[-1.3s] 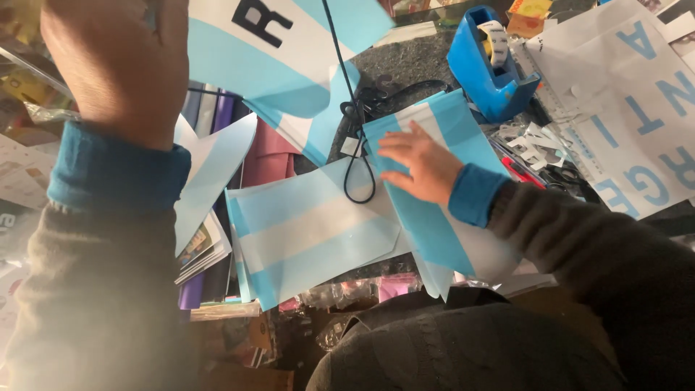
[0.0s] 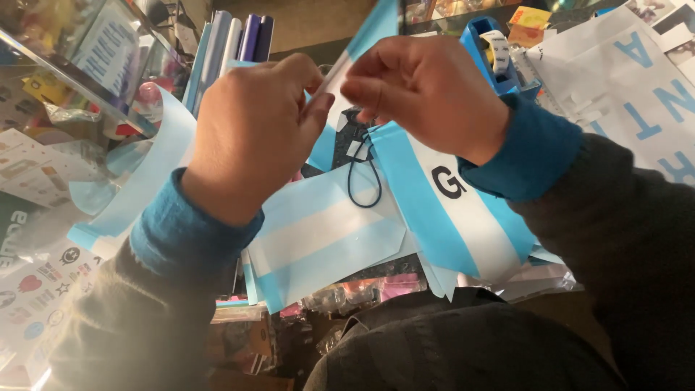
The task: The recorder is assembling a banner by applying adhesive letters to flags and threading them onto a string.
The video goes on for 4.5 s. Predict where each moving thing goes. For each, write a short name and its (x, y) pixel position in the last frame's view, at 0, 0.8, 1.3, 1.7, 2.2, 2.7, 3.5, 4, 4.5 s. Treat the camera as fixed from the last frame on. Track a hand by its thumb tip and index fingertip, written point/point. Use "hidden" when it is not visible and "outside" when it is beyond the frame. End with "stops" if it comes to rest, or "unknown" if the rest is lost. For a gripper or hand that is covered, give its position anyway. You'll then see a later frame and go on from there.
blue and white flag with letter R: (353, 60) (341, 115) (358, 107) (326, 115) (342, 98) (326, 111) (354, 123) (352, 126) (374, 153)
dark string: (363, 168) (361, 173) (272, 153) (281, 166) (226, 154) (285, 158) (312, 204) (348, 224) (391, 238)
left hand: (329, 98)/(311, 91) (265, 157)/(267, 141) (207, 196)/(208, 188) (305, 176)/(291, 165) (171, 195)/(175, 187) (303, 178)/(281, 155) (269, 243)/(267, 231) (314, 281)/(313, 263) (354, 281)/(346, 271)
right hand: (358, 97)/(356, 83) (389, 68)/(394, 58) (396, 62)/(403, 60) (371, 61)/(373, 62) (383, 53)/(387, 52) (372, 56)/(375, 55) (411, 105)/(406, 100) (417, 105)/(414, 101) (438, 110)/(434, 85)

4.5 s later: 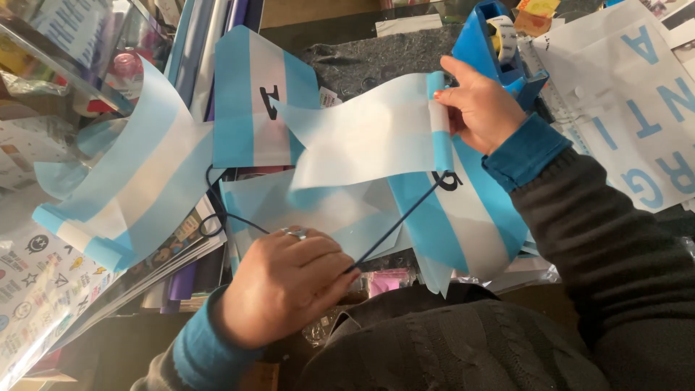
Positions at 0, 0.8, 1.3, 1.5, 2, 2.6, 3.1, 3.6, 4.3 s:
blue and white flag with letter R: (371, 136) (393, 176) (407, 170) (407, 153) (407, 141) (432, 144) (441, 149) (455, 156) (461, 175)
dark string: (391, 231) (423, 255) (423, 255) (423, 255) (458, 157) (497, 145) (507, 146) (521, 138) (530, 106)
left hand: (351, 276)/(343, 266) (363, 180)/(348, 149) (373, 131)/(352, 110) (386, 102)/(380, 111) (365, 106)/(366, 115) (376, 119)/(378, 130) (446, 88)/(429, 70) (432, 97)/(422, 106) (448, 88)/(435, 97)
right hand: (441, 92)/(438, 64) (437, 114)/(427, 67) (429, 91)/(414, 57) (431, 62)/(418, 35) (497, 88)/(485, 82) (504, 52)/(489, 64) (495, 74)/(486, 85) (566, 58)/(546, 75) (639, 37)/(616, 48)

